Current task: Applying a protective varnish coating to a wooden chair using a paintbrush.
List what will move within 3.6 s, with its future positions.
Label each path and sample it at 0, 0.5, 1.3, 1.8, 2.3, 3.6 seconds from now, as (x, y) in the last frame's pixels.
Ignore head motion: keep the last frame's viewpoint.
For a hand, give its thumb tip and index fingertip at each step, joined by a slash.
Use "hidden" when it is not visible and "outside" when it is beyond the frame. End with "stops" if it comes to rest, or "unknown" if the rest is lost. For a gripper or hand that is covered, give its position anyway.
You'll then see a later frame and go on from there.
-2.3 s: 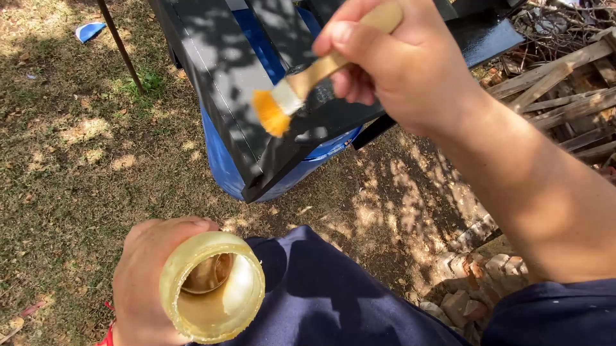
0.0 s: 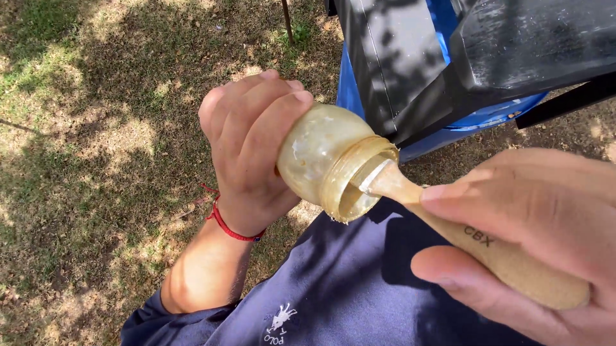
wooden paintbrush with orange bristles: hidden hidden (526, 89) outside outside outside
yellowish jar of varnish: (332, 159) (338, 157) (362, 117) (352, 124) (331, 142) (236, 116)
left hand: (315, 149)/(304, 102) (326, 144)/(312, 100) (379, 135)/(341, 85) (371, 141)/(341, 92) (355, 161)/(320, 114) (256, 135)/(236, 88)

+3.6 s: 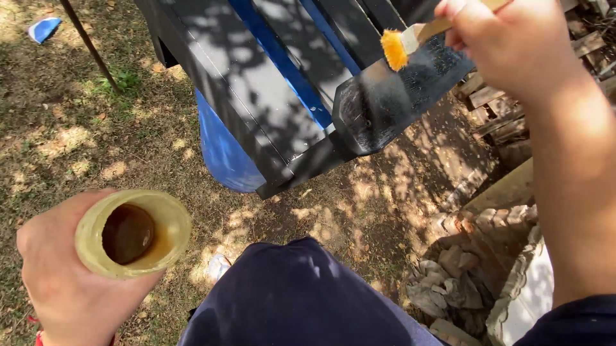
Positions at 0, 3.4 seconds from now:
wooden paintbrush with orange bristles: (441, 25) (485, 41)
right hand: (441, 11)/(435, 30) (483, 32)/(475, 52)

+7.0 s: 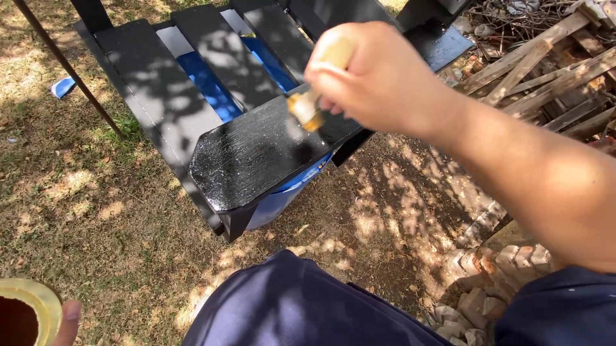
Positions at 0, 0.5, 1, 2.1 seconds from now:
wooden paintbrush with orange bristles: (321, 82) (379, 40) (365, 105) (386, 94)
right hand: (312, 72)/(315, 101) (376, 38)/(380, 66) (356, 89)/(360, 112) (377, 72)/(373, 90)

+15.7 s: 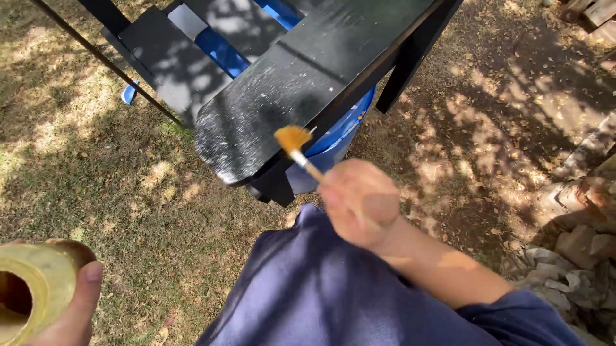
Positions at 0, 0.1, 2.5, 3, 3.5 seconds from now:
wooden paintbrush with orange bristles: (322, 179) (277, 240) outside outside (517, 249)
yellowish jar of varnish: (40, 288) (26, 296) hidden hidden outside
left hand: (96, 264)/(15, 247) (91, 271)/(17, 260) unknown
right hand: (340, 193)/(331, 184) (282, 259)/(281, 239) outside outside outside/(504, 344)

